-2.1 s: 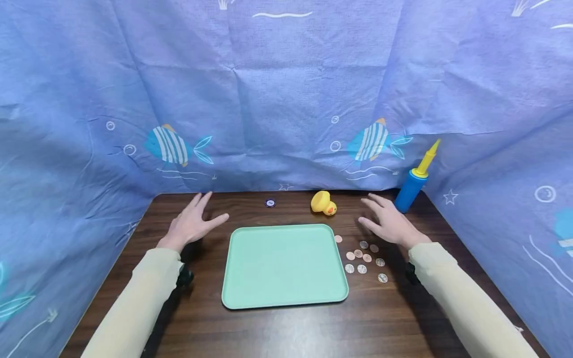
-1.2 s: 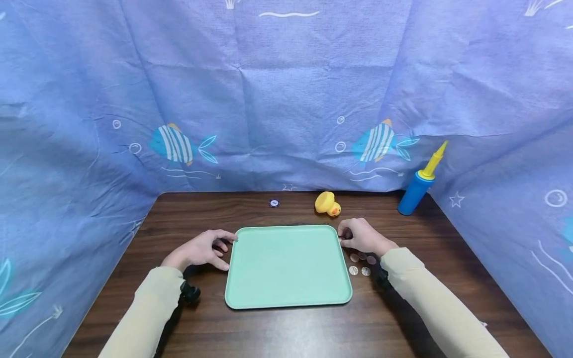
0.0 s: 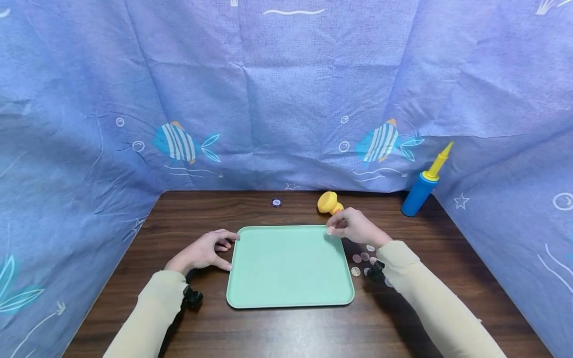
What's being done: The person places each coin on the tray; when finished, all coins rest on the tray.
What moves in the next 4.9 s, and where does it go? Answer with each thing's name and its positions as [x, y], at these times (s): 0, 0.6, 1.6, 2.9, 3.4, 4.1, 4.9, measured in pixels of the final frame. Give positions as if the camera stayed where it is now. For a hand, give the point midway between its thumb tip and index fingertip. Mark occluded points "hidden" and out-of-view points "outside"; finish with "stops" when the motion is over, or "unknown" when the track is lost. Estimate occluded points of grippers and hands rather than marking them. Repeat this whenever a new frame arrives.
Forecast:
copper coin: [330, 230] [293, 240] [275, 242] stops
right hand: [328, 232] [293, 241] [271, 242] [351, 239] [372, 248] [382, 254] [382, 254]

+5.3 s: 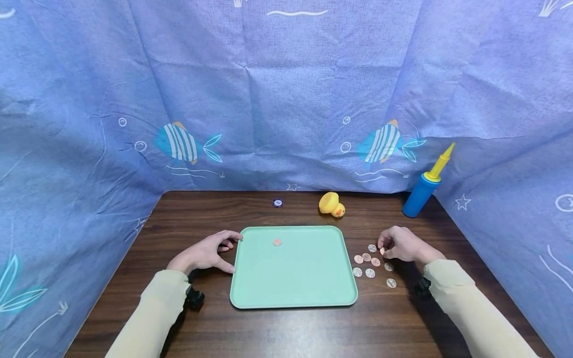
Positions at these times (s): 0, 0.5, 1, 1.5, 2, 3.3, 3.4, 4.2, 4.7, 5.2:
copper coin: [382, 251] [384, 249] [362, 241] [330, 236] [308, 238] [290, 242] stops
right hand: [384, 255] [385, 253] [361, 244] [330, 240] [309, 242] [288, 244] [288, 244] [308, 244] [331, 239] [359, 250]

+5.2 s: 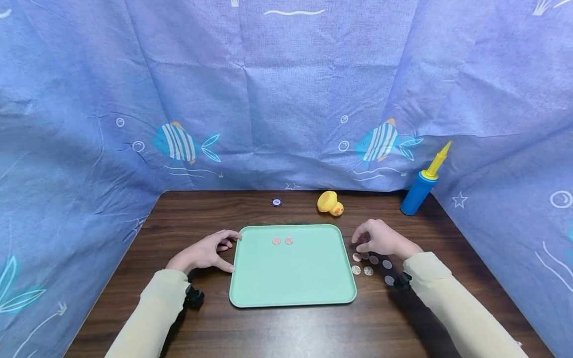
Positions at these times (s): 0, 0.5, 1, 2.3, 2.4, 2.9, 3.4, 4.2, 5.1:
copper coin: [356, 258] [356, 257] [355, 256] [355, 254] [355, 254] [355, 249] [345, 237] [311, 241] [302, 241]
right hand: [357, 248] [357, 258] [358, 259] [359, 257] [359, 256] [357, 251] [346, 239] [311, 243] [302, 243]

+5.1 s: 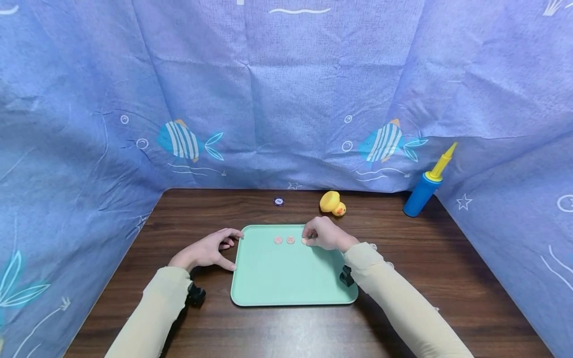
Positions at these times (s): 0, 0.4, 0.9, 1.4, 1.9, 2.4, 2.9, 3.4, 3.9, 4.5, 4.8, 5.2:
copper coin: [367, 257] [367, 257] [367, 257] [367, 257] [365, 256] [365, 255] [364, 256] [364, 256] [365, 256] [360, 248] [351, 241] [338, 240]
right hand: [305, 243] [304, 242] [324, 238] [350, 239] [366, 257] [366, 259] [367, 260] [367, 259] [366, 258] [361, 251] [353, 244] [340, 244]

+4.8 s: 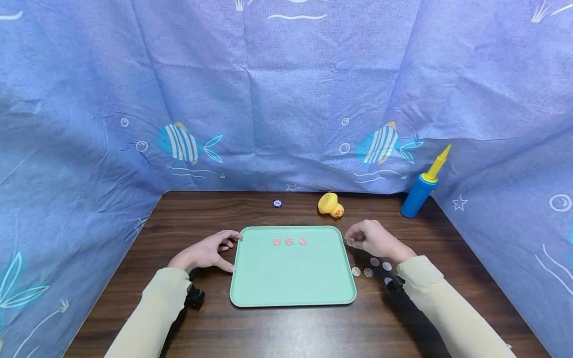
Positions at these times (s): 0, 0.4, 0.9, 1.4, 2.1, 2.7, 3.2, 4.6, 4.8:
copper coin: [349, 242] [336, 240] [311, 243] [291, 250] [282, 256] [278, 254] stops
right hand: [351, 244] [338, 244] [314, 246] [293, 252] [280, 259] [277, 255] [276, 255] [361, 249] [371, 259]

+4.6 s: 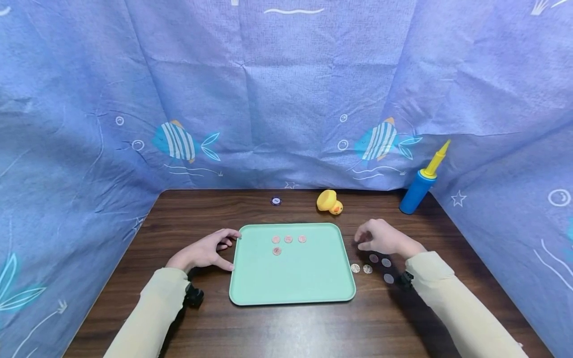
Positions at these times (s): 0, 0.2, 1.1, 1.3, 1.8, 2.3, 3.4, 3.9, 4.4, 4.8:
copper coin: [373, 259] [373, 258] [372, 258] [372, 257] [372, 257] [373, 256] [351, 243] [328, 244] [309, 249] [300, 251]
right hand: [360, 247] [370, 256] [373, 259] [375, 260] [375, 260] [374, 257] [350, 246] [328, 248] [310, 252] [302, 255]

